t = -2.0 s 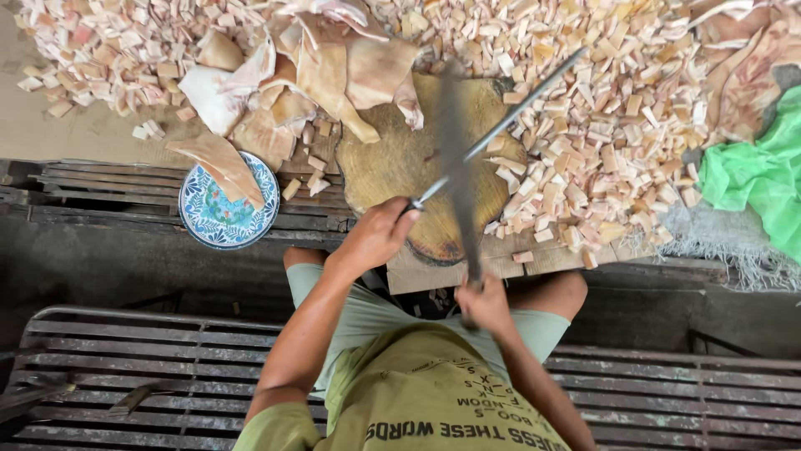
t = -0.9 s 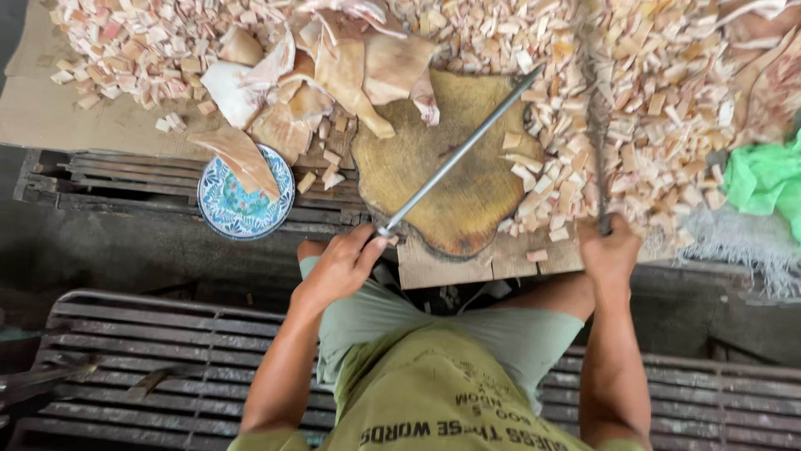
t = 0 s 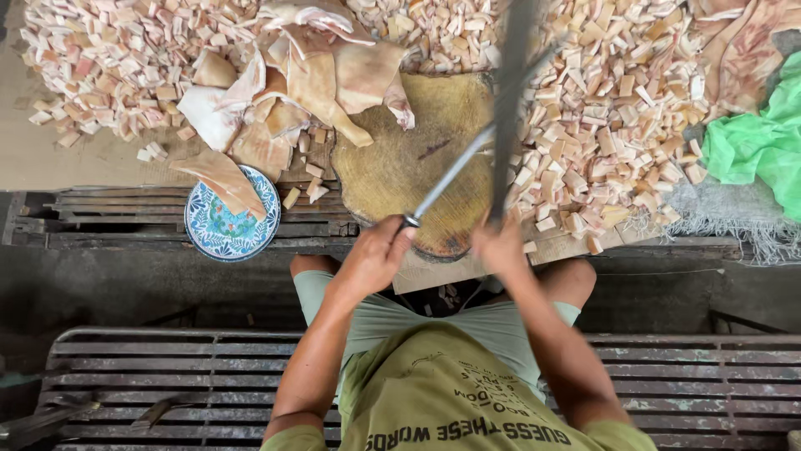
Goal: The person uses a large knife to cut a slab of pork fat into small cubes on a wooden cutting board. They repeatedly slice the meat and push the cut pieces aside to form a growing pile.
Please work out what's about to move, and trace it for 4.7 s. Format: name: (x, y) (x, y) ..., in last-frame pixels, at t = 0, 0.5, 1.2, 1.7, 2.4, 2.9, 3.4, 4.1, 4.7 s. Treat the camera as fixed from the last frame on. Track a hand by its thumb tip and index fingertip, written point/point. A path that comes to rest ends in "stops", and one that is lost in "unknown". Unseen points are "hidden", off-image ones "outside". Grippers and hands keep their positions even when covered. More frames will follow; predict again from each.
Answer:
large knife: (509, 106) (539, 179) (496, 143) (399, 197) (472, 87) (402, 88) (401, 79) (415, 90) (534, 149)
honing steel with red and black handle: (469, 153) (439, 167) (467, 162) (438, 149) (448, 112) (292, 103) (332, 119) stops
long slab of pork fat with skin: (315, 83) (315, 83) (315, 83) (315, 83) (315, 83) (315, 83) (315, 83) (315, 83) (364, 30)
left hand: (408, 234)/(406, 232) (382, 244)/(381, 242) (405, 233)/(400, 232) (391, 221)/(388, 226) (372, 198)/(372, 196) (297, 182)/(289, 186) (325, 182)/(302, 165) (305, 67)/(298, 62) outside
right hand: (481, 228)/(482, 233) (546, 221)/(558, 216) (496, 261)/(501, 258) (458, 257)/(466, 248) (447, 199)/(449, 200) (402, 189)/(405, 185) (395, 166)/(399, 165) (417, 162)/(420, 167) (542, 215)/(544, 228)

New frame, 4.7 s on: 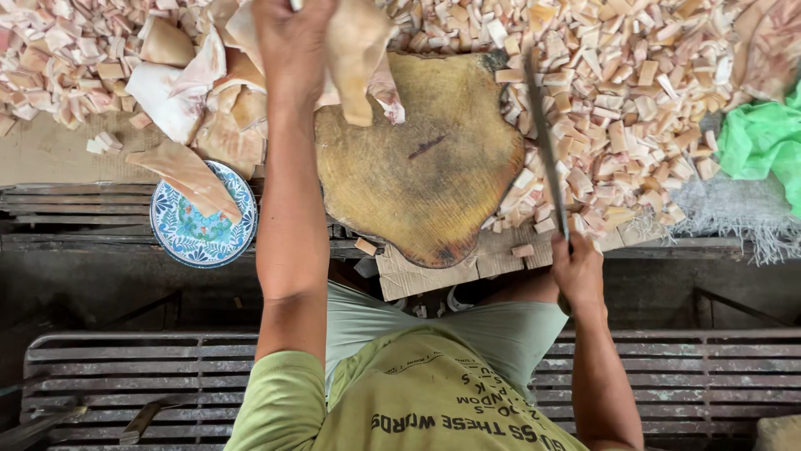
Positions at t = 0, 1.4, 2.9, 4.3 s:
large knife: (547, 160) (500, 182) (489, 189) (496, 189)
long slab of pork fat with skin: (354, 48) (430, 176) (427, 179) (344, 145)
left hand: outside (428, 191)/(422, 159) (424, 153)/(428, 153) (423, 153)/(416, 140)
right hand: (554, 235)/(556, 246) (517, 258)/(517, 241) (509, 276)/(510, 258) (506, 254)/(504, 249)

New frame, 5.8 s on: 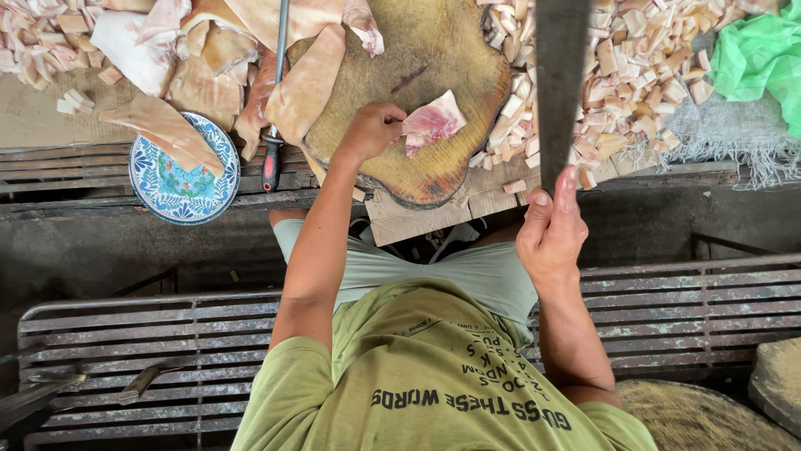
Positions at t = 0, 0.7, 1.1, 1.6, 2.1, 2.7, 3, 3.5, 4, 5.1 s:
large knife: (559, 88) (490, 92) (460, 128) (516, 94) (454, 128) (426, 145) (412, 155) (413, 153) (518, 127) (435, 147)
small pink piece of pork: (432, 123) (438, 127) (434, 129) (434, 129) (420, 139) (408, 154) (398, 164) (397, 138) hidden hidden
pink strip of pork: hidden hidden hidden hidden hidden (437, 123) (437, 123) (437, 123) (445, 113) (406, 138)
left hand: (402, 126)/(403, 121) (415, 126)/(415, 121) (414, 129)/(414, 125) (415, 128)/(409, 118) (402, 135)/(398, 127) (394, 161)/(389, 158) (404, 173)/(398, 172) (387, 131)/(385, 127) (434, 111)/(430, 87) (402, 131)/(401, 122)
right hand: (533, 197)/(554, 168) (512, 201)/(524, 165) (500, 221)/(501, 182) (522, 212)/(532, 180) (494, 221)/(493, 181) (470, 250)/(470, 213) (459, 240)/(456, 202) (462, 234)/(460, 198) (529, 218)/(538, 183) (489, 226)/(482, 191)

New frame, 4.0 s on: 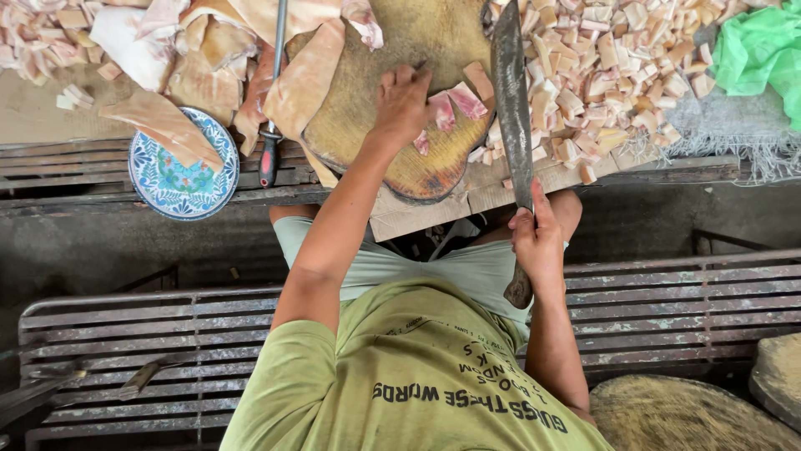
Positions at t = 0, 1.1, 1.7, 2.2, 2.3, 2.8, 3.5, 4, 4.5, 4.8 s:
large knife: (514, 125) (431, 145) (413, 160) (450, 120) (471, 107) (457, 117) (480, 111) (522, 112) (543, 111) (500, 128)
tan strip of pork rind: (478, 81) (478, 81) (478, 81) (478, 81) (478, 81) (478, 81) (478, 81) (478, 81) (477, 85) (435, 65)
pink strip of pork: (442, 111) (403, 136) (358, 132) (416, 146) (414, 145) (409, 150) hidden hidden hidden hidden
left hand: (431, 109)/(427, 85) (399, 129)/(398, 121) (357, 131)/(352, 115) (409, 163)/(401, 137) (410, 163)/(400, 139) (408, 163)/(400, 147) (412, 135)/(404, 104) (467, 117)/(451, 53) (451, 89)/(453, 91) (434, 79)/(423, 74)
right hand: (525, 216)/(534, 181) (485, 224)/(478, 189) (472, 236)/(465, 203) (490, 216)/(492, 183) (501, 216)/(508, 185) (505, 222)/(505, 187) (512, 215)/(515, 181) (537, 208)/(544, 173) (546, 206)/(559, 171) (524, 224)/(530, 189)

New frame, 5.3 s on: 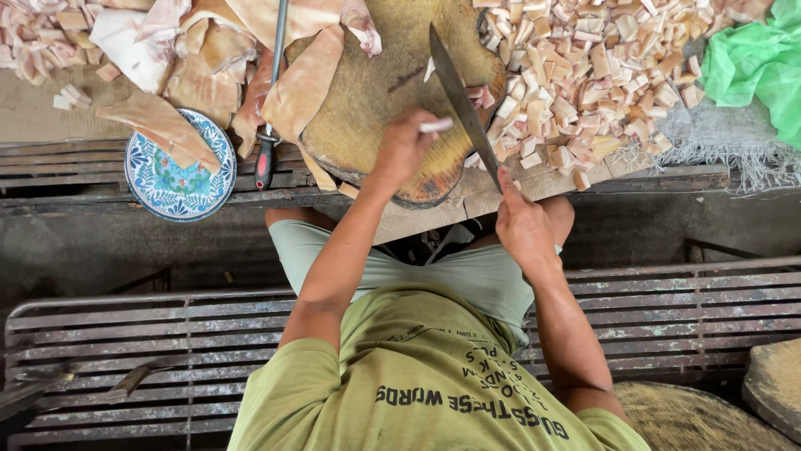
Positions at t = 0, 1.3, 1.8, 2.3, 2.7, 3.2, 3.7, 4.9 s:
large knife: (468, 119) (443, 145) (483, 115) (496, 118) (509, 125) (523, 114) (581, 97) (516, 117)
long slab of pork fat with skin: (303, 88) (303, 88) (299, 84) (370, 34) (422, 121) (448, 106) (498, 74) (442, 74)
tan strip of pork rind: (434, 125) (452, 131) hidden hidden hidden hidden hidden hidden
left hand: (432, 135)/(429, 121) (368, 124)/(358, 107) (318, 118)/(274, 87) (369, 96)/(359, 66) (354, 143)/(344, 107) (425, 102)/(428, 92) (457, 92)/(458, 74) (423, 154)/(423, 121)
right hand: (503, 203)/(501, 169) (512, 218)/(501, 186) (519, 200)/(518, 166) (520, 205)/(523, 176) (526, 219)/(533, 185) (534, 205)/(542, 168) (565, 190)/(587, 151) (531, 218)/(539, 184)

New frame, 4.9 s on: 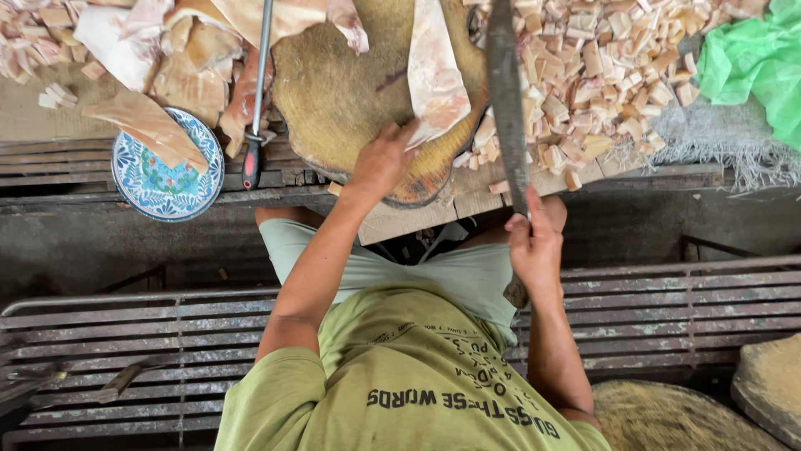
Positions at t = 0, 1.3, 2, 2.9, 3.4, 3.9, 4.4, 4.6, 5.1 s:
large knife: (508, 119) (425, 146) (433, 122) (498, 124) (499, 149) (453, 127) (484, 117) (451, 116) (429, 122)
long slab of pork fat with skin: (434, 75) (438, 82) (439, 68) (445, 63) (448, 61) (377, 3) (392, 127) (380, 137) (390, 137)
left hand: (415, 155)/(415, 122) (376, 154)/(376, 147) (382, 157)/(376, 153) (419, 58)/(412, 23) (451, 19)/(444, 8) outside (370, 138)/(353, 125) (359, 148)/(352, 139) (399, 169)/(381, 112)
right hand: (523, 221)/(532, 187) (478, 224)/(473, 187) (480, 226)/(480, 192) (518, 229)/(525, 194) (523, 249)/(529, 214) (517, 196)/(498, 173) (506, 203)/(512, 168) (488, 211)/(491, 176) (480, 211)/(475, 175)

